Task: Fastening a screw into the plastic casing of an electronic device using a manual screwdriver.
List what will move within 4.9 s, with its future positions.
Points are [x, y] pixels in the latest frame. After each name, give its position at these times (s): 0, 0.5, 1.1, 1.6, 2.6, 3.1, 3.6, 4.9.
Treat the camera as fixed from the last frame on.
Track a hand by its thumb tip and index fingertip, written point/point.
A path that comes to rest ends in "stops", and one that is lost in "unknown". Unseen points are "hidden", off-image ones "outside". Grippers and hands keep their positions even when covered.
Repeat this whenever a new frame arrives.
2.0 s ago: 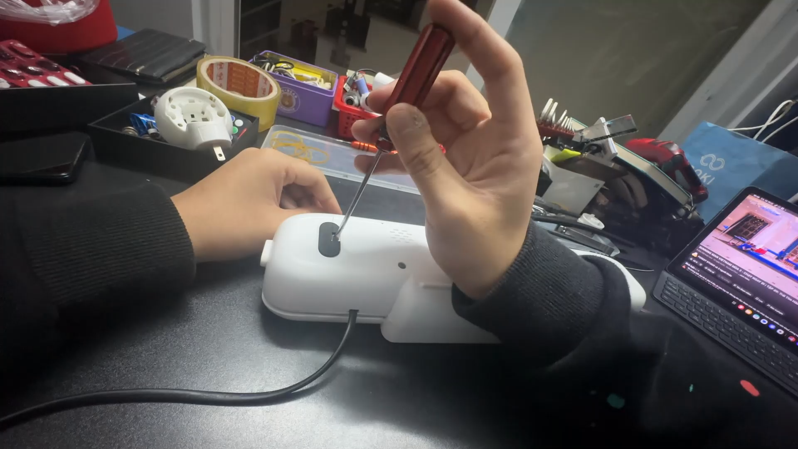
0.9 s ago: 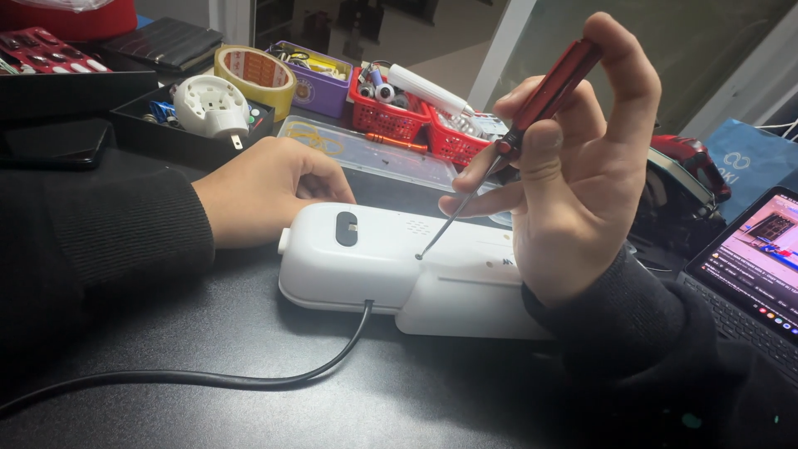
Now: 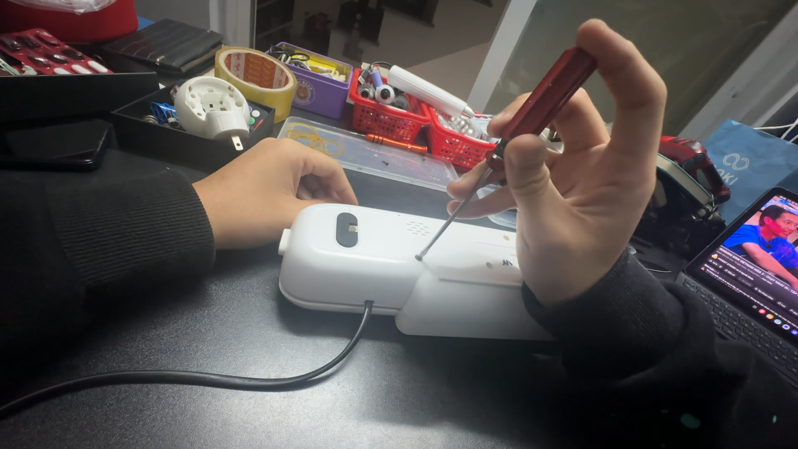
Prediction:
red-handled screwdriver: [511, 135] [512, 141] [516, 145] [517, 147] [515, 146] [513, 141] [511, 143] [525, 156]
right hand: [515, 132]/[592, 32] [540, 132]/[587, 31] [552, 134]/[586, 34] [549, 128]/[594, 44] [506, 137]/[620, 35] [511, 135]/[618, 42] [523, 144]/[603, 41] [502, 145]/[607, 46]

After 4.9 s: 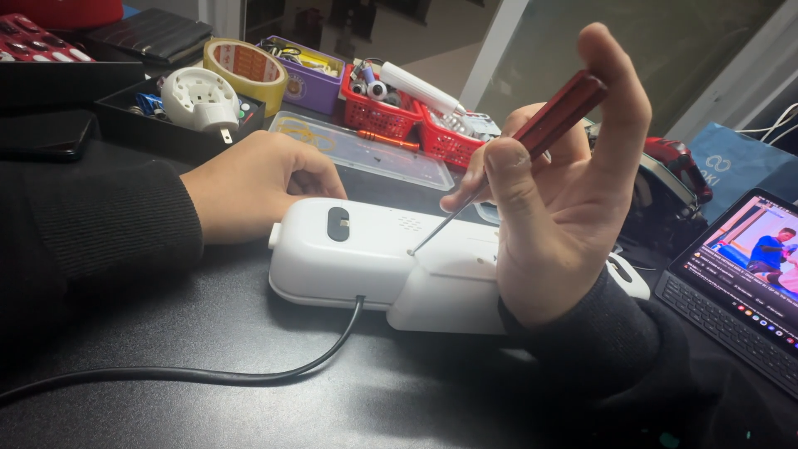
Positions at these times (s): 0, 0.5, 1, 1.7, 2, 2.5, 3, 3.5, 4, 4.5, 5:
red-handled screwdriver: [517, 150] [504, 145] [506, 150] [502, 148] [496, 142] [498, 143] [547, 132] [494, 203] [485, 220] [483, 221] [540, 191]
small screw: hidden hidden hidden hidden hidden hidden hidden hidden [428, 170] [430, 175] [499, 152]
left hand: [337, 225]/[341, 219] [335, 226]/[341, 220] [336, 226]/[342, 220] [336, 226]/[342, 218] [336, 227]/[340, 218] [337, 225]/[342, 216] [355, 154]/[362, 146] [431, 180]/[428, 170] [432, 183]/[436, 168] [431, 190]/[434, 165] [406, 223]/[417, 230]
right hand: [495, 138]/[599, 42] [518, 135]/[578, 44] [549, 142]/[574, 51] [527, 138]/[580, 42] [523, 124]/[563, 40] [514, 136]/[569, 45] [580, 110]/[689, 14] [409, 186]/[449, 161] [408, 189]/[440, 177] [430, 174]/[452, 174] [516, 181]/[509, 155]

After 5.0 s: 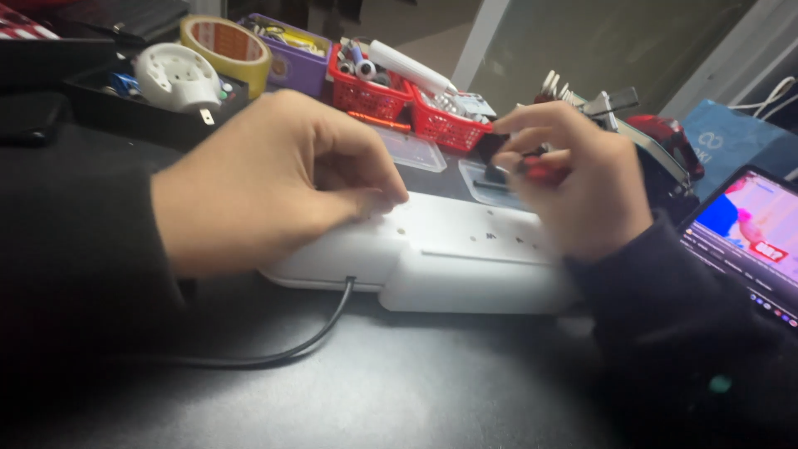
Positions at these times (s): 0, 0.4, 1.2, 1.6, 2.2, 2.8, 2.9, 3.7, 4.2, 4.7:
red-handled screwdriver: [534, 168] [557, 190] [522, 179] [479, 211] [441, 214] [433, 216] [433, 220] [445, 242] [551, 99] [520, 128]
white plastic device with black cord: [449, 252] [443, 250] [364, 255] stops
small screw: [491, 128] [485, 138] [473, 157] [424, 215] [391, 231] [384, 228] [383, 230] [388, 234] stops
left hand: [395, 202]/[407, 209] [375, 188]/[391, 196] [362, 172]/[372, 179] [362, 172]/[370, 181] [361, 164]/[378, 172] [362, 172]/[372, 179] [363, 173]/[373, 180] [360, 173]/[370, 180] [360, 176]/[371, 182] [349, 176]/[374, 185]
right hand: [509, 159]/[502, 132] [529, 199]/[521, 192] [481, 170]/[471, 155] [417, 224]/[427, 211] [393, 237]/[398, 233] [385, 229]/[390, 224] [388, 228]/[387, 230] [402, 242]/[392, 242] [588, 54]/[538, 35] [569, 103]/[538, 78]

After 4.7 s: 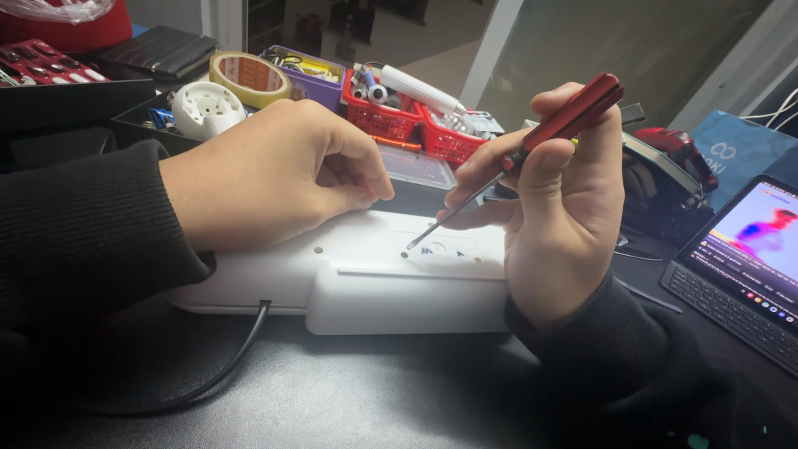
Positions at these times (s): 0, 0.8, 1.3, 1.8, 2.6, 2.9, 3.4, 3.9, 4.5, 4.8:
red-handled screwdriver: [517, 157] [498, 154] [488, 144] [473, 136] [476, 137] [482, 142] [484, 139] [471, 137] [484, 143] [483, 147]
left hand: [363, 199]/[386, 206] [362, 201]/[385, 208] [368, 203]/[386, 209] [369, 201]/[385, 206] [369, 206]/[384, 215] [372, 211]/[382, 217] [371, 206]/[385, 210] [373, 208]/[380, 216] [375, 210]/[379, 218] [379, 216]/[378, 221]
right hand: [557, 139]/[534, 111] [527, 124]/[508, 113] [488, 135]/[498, 89] [490, 107]/[514, 13] [459, 118]/[534, 19] [506, 130]/[549, 21] [480, 128]/[553, 24] [450, 134]/[561, 15] [469, 135]/[576, 15] [514, 134]/[553, 28]

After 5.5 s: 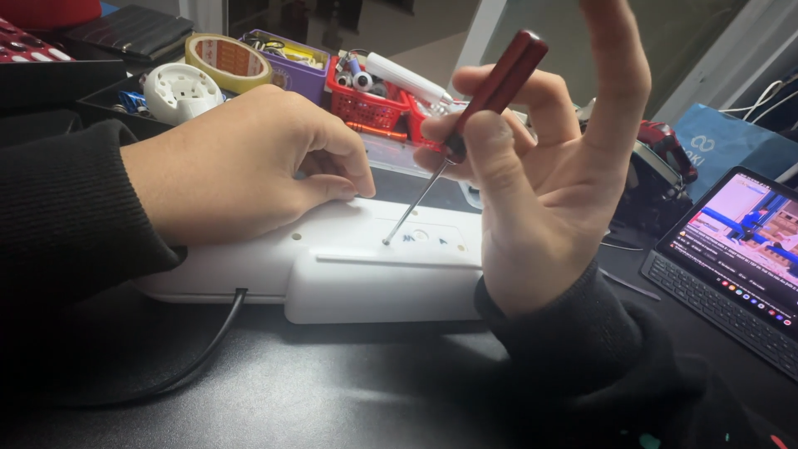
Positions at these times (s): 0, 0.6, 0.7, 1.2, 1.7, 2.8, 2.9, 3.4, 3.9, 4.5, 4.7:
red-handled screwdriver: [466, 130] [469, 129] [476, 132] [459, 127] [463, 134] [476, 130] [468, 128] [461, 129] [496, 137] [486, 159] [484, 164]
left hand: [362, 199]/[362, 207] [362, 201]/[362, 209] [361, 202]/[361, 209] [354, 199]/[364, 205] [354, 202]/[365, 209] [348, 204]/[360, 217] [350, 207]/[360, 216] [355, 199]/[361, 220] [469, 126]/[475, 88] [440, 138]/[441, 111] [442, 139]/[439, 118]
right hand: [476, 111]/[605, 4] [472, 110]/[562, 7] [461, 116]/[543, 21] [462, 108]/[530, 7] [500, 113]/[507, 15] [441, 119]/[501, 33] [440, 119]/[491, 22] [453, 111]/[483, 31] [442, 123]/[467, 98] [420, 155]/[438, 152] [419, 156]/[436, 151]

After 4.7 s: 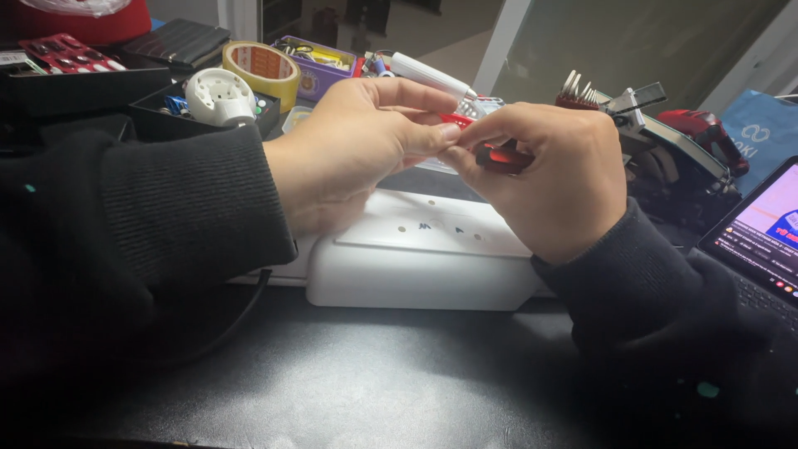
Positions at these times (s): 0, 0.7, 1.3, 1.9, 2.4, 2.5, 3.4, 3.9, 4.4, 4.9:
red-handled screwdriver: [505, 157] [533, 204] [525, 204] [528, 218] [612, 140] [608, 142] [585, 150] [578, 143] [566, 133] [568, 132]
small screw: [454, 143] [480, 235] stops
left hand: [461, 133]/[459, 112] [469, 163]/[473, 133] [475, 173]/[481, 143] [477, 178]/[484, 151] [470, 174]/[486, 151] [472, 172]/[486, 150] [473, 176]/[486, 151] [473, 173]/[486, 152] [470, 174]/[487, 153] [477, 176]/[488, 158]
right hand: [439, 151]/[456, 145] [513, 233]/[483, 235] [488, 234]/[474, 238] [495, 235]/[480, 249] [646, 113]/[624, 77] [671, 100]/[650, 69] [642, 112]/[623, 81] [597, 119]/[610, 62] [603, 102]/[626, 25] [605, 121]/[625, 26]

